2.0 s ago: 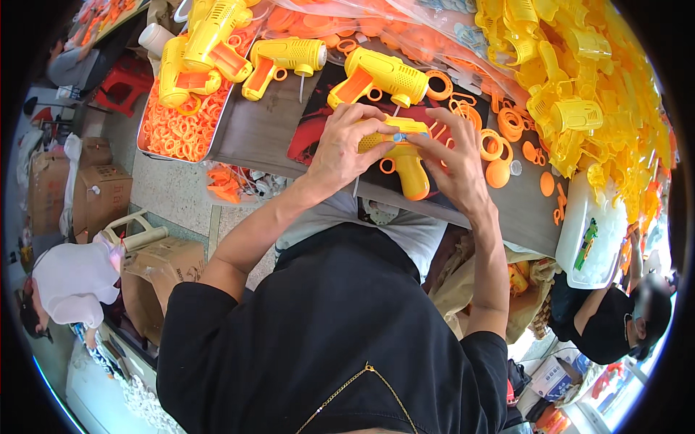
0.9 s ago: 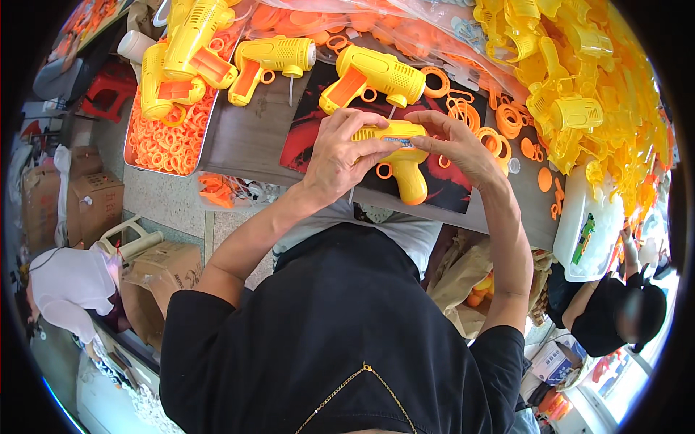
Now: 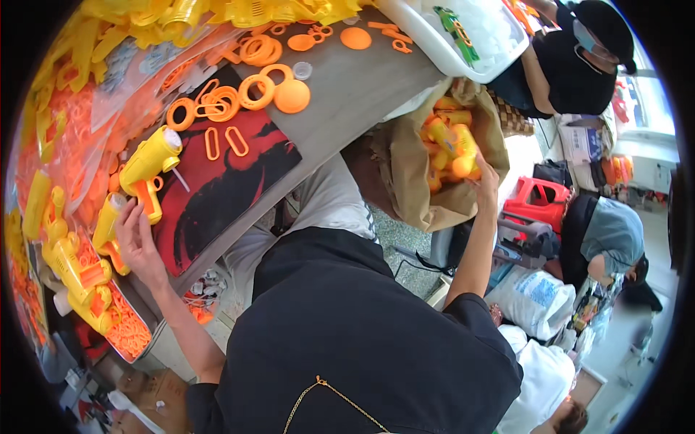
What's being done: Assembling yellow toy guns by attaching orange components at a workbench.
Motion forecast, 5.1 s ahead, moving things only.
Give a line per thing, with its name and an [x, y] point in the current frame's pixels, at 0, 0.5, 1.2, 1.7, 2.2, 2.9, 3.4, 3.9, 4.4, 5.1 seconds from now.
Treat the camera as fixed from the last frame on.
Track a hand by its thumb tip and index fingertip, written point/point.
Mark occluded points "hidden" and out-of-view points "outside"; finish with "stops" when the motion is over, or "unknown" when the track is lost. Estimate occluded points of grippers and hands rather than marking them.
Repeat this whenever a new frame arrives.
yellow toy gun: [460, 146] [426, 151] hidden hidden hidden hidden hidden hidden hidden hidden
yellow toy gun: [147, 165] [160, 160] [162, 187] [165, 180] [164, 175] [190, 213] [154, 273] [148, 185] [140, 202] [196, 198]
orange nozzle ring: [256, 91] [256, 91] [159, 154] [169, 151] [174, 146] [206, 192] [116, 245] [116, 179] [113, 208] [149, 210]
small orange cap: hidden hidden hidden hidden hidden hidden hidden [167, 176] [180, 207] hidden
left hand: [141, 216]/[140, 204] [170, 160]/[148, 128] [190, 199]/[147, 166] [197, 187]/[155, 146] [194, 182]/[146, 131] [223, 217]/[189, 170] [122, 279]/[136, 227] [133, 186]/[130, 167] [159, 192]/[122, 193] [205, 212]/[173, 179]
right hand: [477, 158]/[475, 159] [328, 108]/[323, 97] [175, 164]/[159, 141] [178, 158]/[160, 135] [186, 156]/[166, 124] [152, 171]/[164, 184] [253, 50]/[247, 42] [174, 158]/[176, 157] [176, 208]/[168, 165] [223, 180]/[219, 127]

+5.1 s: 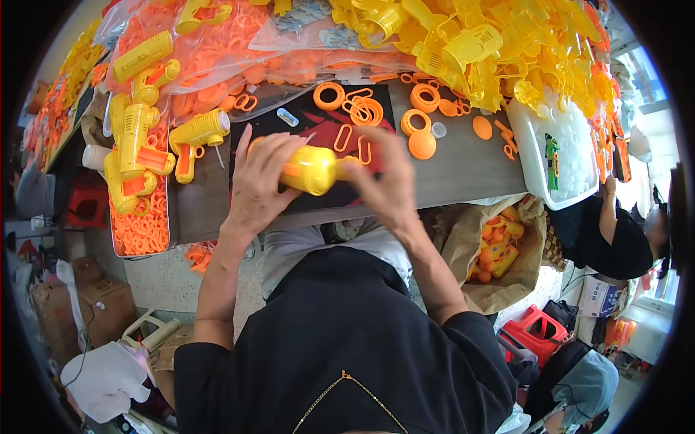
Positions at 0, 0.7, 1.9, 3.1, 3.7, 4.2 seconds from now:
yellow toy gun: [307, 169] [319, 162] [302, 185] [315, 180] [312, 195] [320, 192]
orange dome cap: [421, 144] [337, 155] [307, 176] [309, 158] [306, 174] [315, 177]
orange handle end cap: hidden hidden [442, 108] [381, 169] [374, 183] [378, 182]
left hand: [300, 185]/[301, 139] [334, 187]/[318, 130] [312, 208]/[295, 157] [332, 202]/[306, 138] [331, 211]/[302, 153] [333, 216]/[307, 158]
right hand: [341, 171]/[364, 128] [342, 178]/[348, 138] [432, 113]/[435, 106] [360, 129]/[324, 131] [361, 139]/[323, 142] [351, 130]/[321, 159]

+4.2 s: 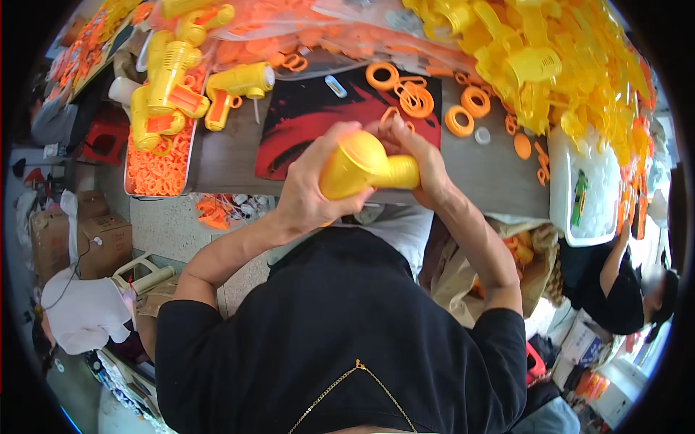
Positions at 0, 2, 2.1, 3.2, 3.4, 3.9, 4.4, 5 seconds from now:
yellow toy gun: [358, 168] [319, 131] [321, 130] [323, 132] [322, 138] [335, 142] [329, 151] [326, 154]
orange nozzle ring: hidden [317, 88] [319, 89] [359, 125] [366, 131] hidden hidden hidden
orange dome cap: [364, 151] [312, 169] [313, 169] [289, 144] [285, 140] hidden hidden hidden
orange oval loop: [407, 141] [407, 141] [407, 141] [407, 141] [406, 133] [363, 128] [344, 132] hidden
left hand: [367, 195]/[354, 131] [327, 127]/[315, 90] [328, 127]/[319, 90] [352, 141]/[336, 88] [359, 161]/[367, 104] [334, 156]/[332, 119] [332, 143]/[332, 123] [337, 152]/[337, 121]
right hand: [403, 116]/[364, 137] [357, 119]/[363, 110] [359, 115]/[363, 112] [385, 136]/[396, 125] [403, 143]/[411, 135] [354, 129]/[354, 122] [336, 136]/[339, 130] [341, 141]/[346, 140]

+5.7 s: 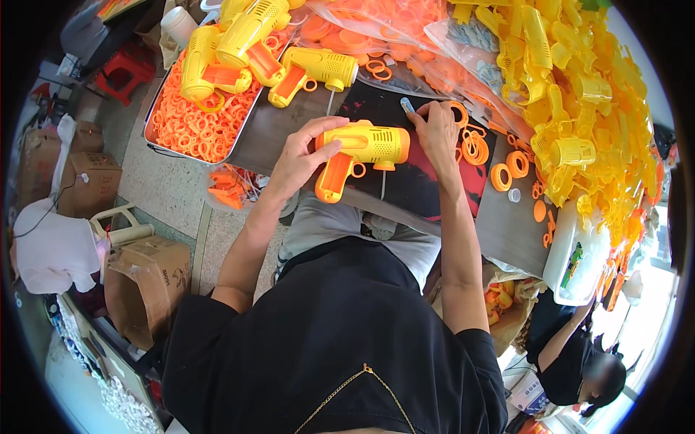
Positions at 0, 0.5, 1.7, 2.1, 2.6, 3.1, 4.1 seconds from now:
yellow toy gun: [361, 146] [408, 150] [392, 145] [388, 145] [389, 144] [388, 146] [399, 144]
orange nozzle ring: [402, 145] [364, 134] stops
orange dome cap: [321, 141] hidden hidden hidden hidden hidden [419, 141]
blue oval label: [408, 107] [437, 125] [397, 139] [385, 138] [390, 138] [387, 139] hidden
orange handle end cap: [326, 199] [362, 191] [363, 190] [362, 192] [361, 190] [359, 191] [418, 194]
left hand: [341, 145]/[346, 125] [429, 127]/[434, 101] [381, 144]/[384, 129] [376, 146]/[383, 127] [379, 148]/[386, 129] [375, 147]/[381, 131] [386, 156]/[405, 119]
right hand: [410, 113]/[422, 114] [448, 134]/[451, 130] [408, 140]/[418, 143] [410, 152]/[399, 135] [409, 132]/[410, 116] [397, 138]/[396, 120] [451, 152]/[461, 155]

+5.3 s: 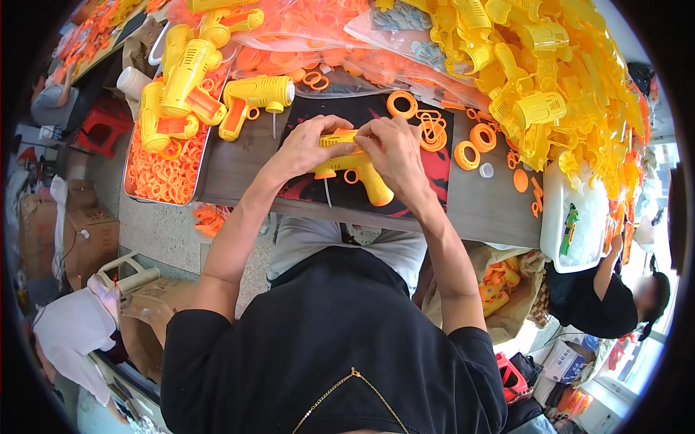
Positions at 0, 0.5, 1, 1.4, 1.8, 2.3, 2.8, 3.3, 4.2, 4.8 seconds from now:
blue oval label: hidden hidden hidden [419, 103] [411, 107] [405, 141] [386, 146] [392, 147] [358, 148] [361, 146]
left hand: [355, 150]/[347, 129] [354, 152]/[347, 131] [354, 149]/[348, 127] [412, 105]/[413, 95] [404, 113]/[404, 107] [356, 152]/[350, 134] [350, 155]/[350, 140] stops
right hand: [363, 136]/[365, 132] [424, 95]/[426, 97] [427, 96]/[432, 98] [434, 102]/[422, 98] [402, 123]/[401, 122] [423, 144]/[424, 148] [403, 147]/[404, 151] [408, 149]/[411, 153] [387, 161]/[374, 146] [374, 142]/[371, 128]

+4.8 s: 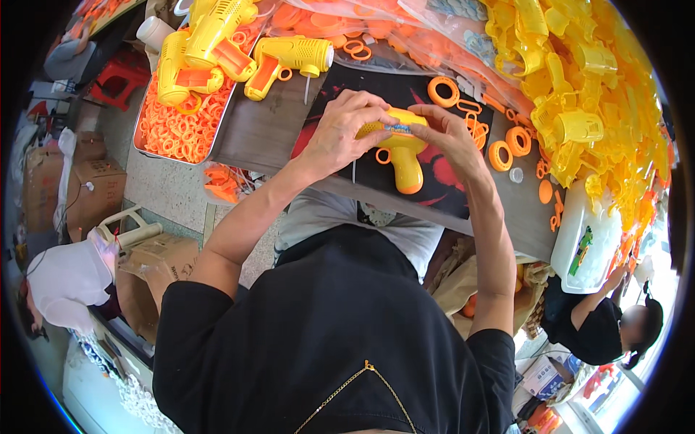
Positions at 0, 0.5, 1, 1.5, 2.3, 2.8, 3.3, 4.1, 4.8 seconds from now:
yellow toy gun: [395, 135] [419, 205] [496, 308] hidden hidden hidden hidden hidden hidden
yellow toy gun: [289, 54] [289, 54] [310, 54] [351, 80] [430, 123] [443, 128] [440, 127] [444, 131] [428, 199]
orange nozzle ring: [501, 156] [501, 156] [501, 156] [502, 158] [463, 122] [472, 129] [468, 127] [469, 131] [456, 211]
blue oval label: [397, 128] [430, 210] hidden hidden hidden hidden hidden hidden hidden
orange handle end cap: [410, 189] [417, 265] hidden hidden hidden hidden hidden hidden hidden
left hand: [382, 136]/[390, 121] [282, 65]/[293, 44] [290, 56]/[319, 32] [359, 110]/[352, 52] [431, 157]/[439, 98] [440, 158]/[447, 108] [444, 159]/[452, 101] [440, 161]/[481, 98] [417, 213]/[461, 184]
right hand: [412, 127]/[409, 112] [425, 230]/[448, 194] [498, 320]/[502, 326] [492, 168]/[502, 159] [465, 130]/[461, 96] [470, 118]/[467, 110] [466, 112]/[464, 112] [472, 121]/[468, 117] [464, 170]/[446, 159]

